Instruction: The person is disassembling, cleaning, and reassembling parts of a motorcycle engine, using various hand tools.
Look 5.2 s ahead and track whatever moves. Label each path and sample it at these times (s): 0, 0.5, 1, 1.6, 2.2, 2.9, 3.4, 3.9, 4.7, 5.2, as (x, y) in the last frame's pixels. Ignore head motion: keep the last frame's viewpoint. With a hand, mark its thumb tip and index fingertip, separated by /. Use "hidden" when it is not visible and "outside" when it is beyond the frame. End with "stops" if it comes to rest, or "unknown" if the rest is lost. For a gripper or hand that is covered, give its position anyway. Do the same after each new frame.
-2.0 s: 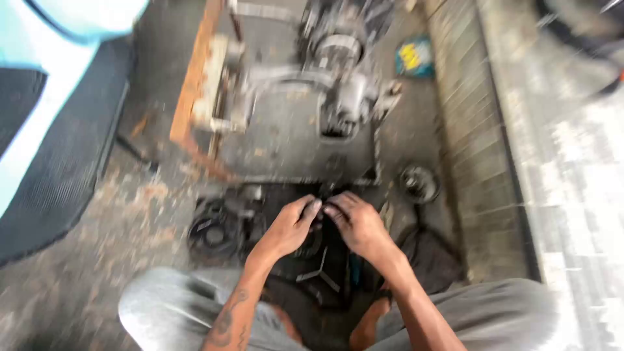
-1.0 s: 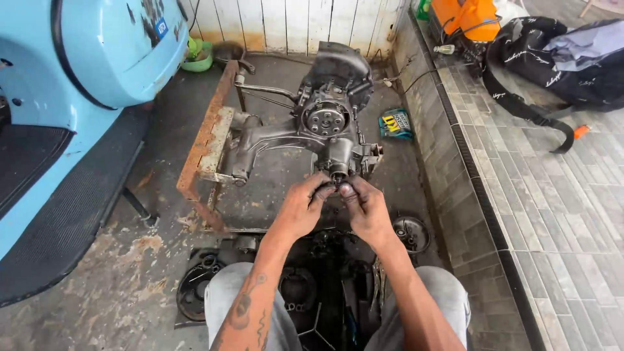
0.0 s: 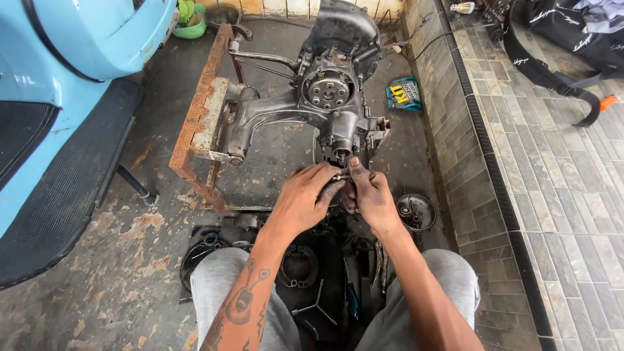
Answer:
left hand: (334, 179)/(343, 175) (338, 182)/(337, 178) (332, 179)/(333, 179) (328, 176)/(331, 177) (331, 175)/(329, 176) (330, 177)/(330, 178) (331, 178)/(331, 179) (323, 170)/(327, 178) (333, 178)/(337, 180) (326, 183)/(333, 175)
right hand: (354, 156)/(352, 198) (347, 165)/(351, 202) (342, 170)/(342, 198) (342, 174)/(344, 185) (337, 170)/(339, 183) (337, 173)/(336, 190) (338, 170)/(339, 197) (333, 173)/(334, 182) (345, 167)/(341, 196) (345, 168)/(346, 197)

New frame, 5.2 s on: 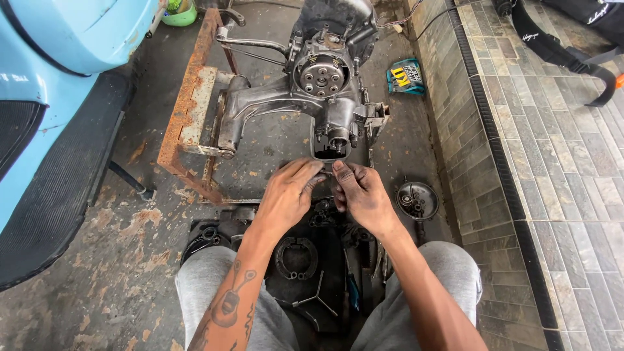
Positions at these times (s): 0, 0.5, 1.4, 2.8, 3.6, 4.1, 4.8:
left hand: (318, 176)/(325, 167) (326, 179)/(327, 167) (317, 177)/(323, 170) (319, 172)/(322, 179) (329, 174)/(327, 169) (322, 170)/(318, 162) (317, 167)/(323, 177)
right hand: (336, 160)/(339, 191) (340, 163)/(335, 190) (333, 165)/(328, 183) (335, 165)/(332, 187) (337, 162)/(337, 188) (335, 167)/(332, 180) (331, 169)/(330, 179)

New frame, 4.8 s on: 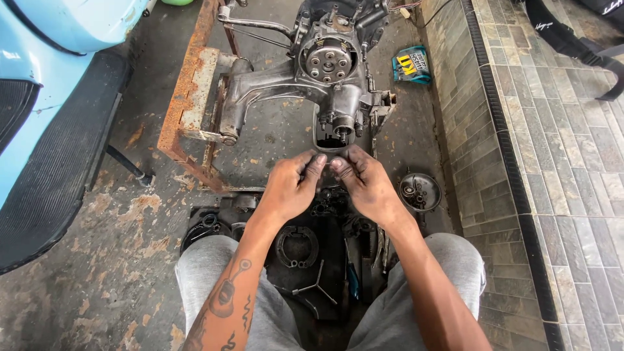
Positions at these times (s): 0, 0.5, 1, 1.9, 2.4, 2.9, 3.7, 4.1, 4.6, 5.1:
left hand: (324, 155)/(329, 166) (324, 157)/(329, 155) (313, 148)/(316, 184) (314, 149)/(328, 168) (331, 163)/(332, 165) (311, 150)/(325, 183) (327, 161)/(331, 170) (328, 156)/(332, 170) (324, 163)/(330, 163) (323, 157)/(324, 171)
right hand: (337, 158)/(336, 168) (342, 150)/(334, 173) (329, 160)/(327, 161) (332, 155)/(330, 183) (348, 149)/(344, 176) (327, 160)/(327, 165) (341, 154)/(334, 174) (341, 152)/(330, 179) (344, 156)/(342, 171) (330, 159)/(330, 170)

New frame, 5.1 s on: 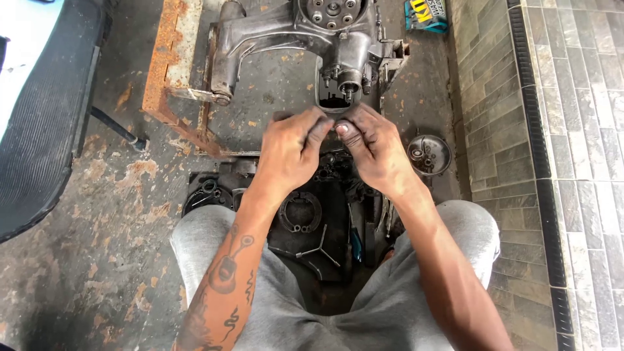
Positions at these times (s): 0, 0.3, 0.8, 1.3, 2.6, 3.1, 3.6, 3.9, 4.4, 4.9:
small metal bolt: hidden (332, 127) (330, 125) (329, 122) (327, 128) (317, 140) (315, 131) (321, 118) (322, 115) (325, 114)
small metal nut: hidden hidden hidden (321, 120) hidden hidden hidden hidden (313, 103) (318, 107)
left hand: (328, 117)/(328, 133) (324, 124)/(327, 126) (322, 122)/(323, 130) (322, 126)/(329, 117) (320, 118)/(311, 132) (313, 113)/(302, 139) (304, 104)/(307, 125) (289, 98)/(305, 85) (311, 103)/(317, 88) (314, 107)/(320, 92)
right hand: (335, 119)/(335, 132) (343, 120)/(341, 142) (339, 120)/(336, 145) (345, 117)/(335, 139) (335, 121)/(324, 141) (316, 144)/(321, 138) (320, 135)/(317, 137) (326, 129)/(323, 126) (328, 125)/(328, 123) (334, 126)/(338, 120)

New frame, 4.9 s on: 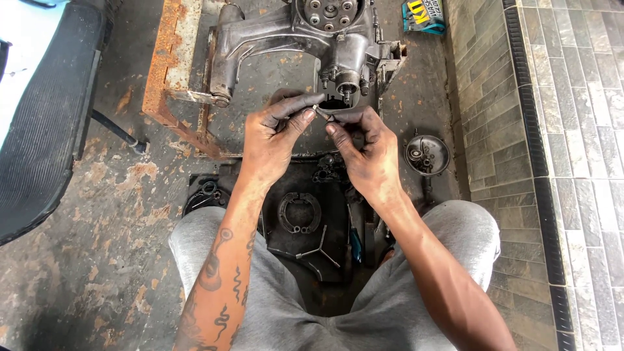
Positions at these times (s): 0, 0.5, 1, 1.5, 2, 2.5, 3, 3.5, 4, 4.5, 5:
small metal bolt: (323, 114) (322, 118) (343, 119) (402, 171) hidden hidden hidden hidden hidden hidden hidden
small metal nut: (315, 107) (314, 111) (339, 109) hidden hidden hidden hidden hidden hidden hidden hidden
silver locking pliers: (380, 220) (380, 220) (393, 203) (399, 196) (397, 194) (392, 197) (390, 199) (388, 203) stops
left hand: (312, 107)/(317, 93) (312, 109)/(320, 99) (328, 109)/(338, 105) (399, 167)/(407, 165) (388, 193)/(391, 194) (395, 198)/(399, 199) (395, 197)/(398, 199) (410, 190)/(401, 183) (382, 200)/(379, 200) (295, 230)/(293, 227) (283, 249)/(278, 246)
right hand: (331, 126)/(336, 120) (339, 120)/(330, 138) (357, 117)/(333, 148) (408, 174)/(393, 183) (398, 195)/(388, 202) (402, 201)/(392, 207) (406, 202)/(392, 214) (411, 192)/(407, 199) (414, 190)/(419, 194) (330, 226)/(329, 226) (317, 243)/(330, 232)

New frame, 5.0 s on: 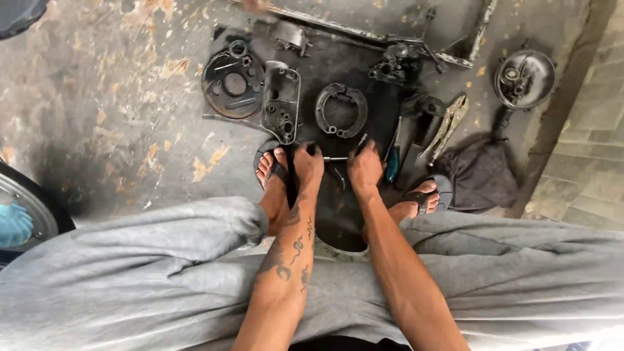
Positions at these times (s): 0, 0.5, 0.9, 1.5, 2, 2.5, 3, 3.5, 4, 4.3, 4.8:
left hand: (316, 146)/(310, 142) (306, 151)/(306, 143) (317, 140)/(317, 135) (333, 132)/(331, 124) (334, 133)/(326, 132) (336, 132)/(328, 134) (340, 130)/(327, 135) (340, 130)/(320, 138) (341, 132)/(327, 137) (337, 131)/(324, 135) (334, 113)/(328, 121)
right hand: (356, 150)/(373, 142) (314, 135)/(311, 126) (320, 138)/(327, 132) (334, 131)/(337, 125) (334, 144)/(336, 132) (334, 142)/(337, 131) (340, 139)/(344, 134) (340, 139)/(340, 133) (339, 145)/(344, 134) (339, 141)/(342, 133) (336, 126)/(339, 118)

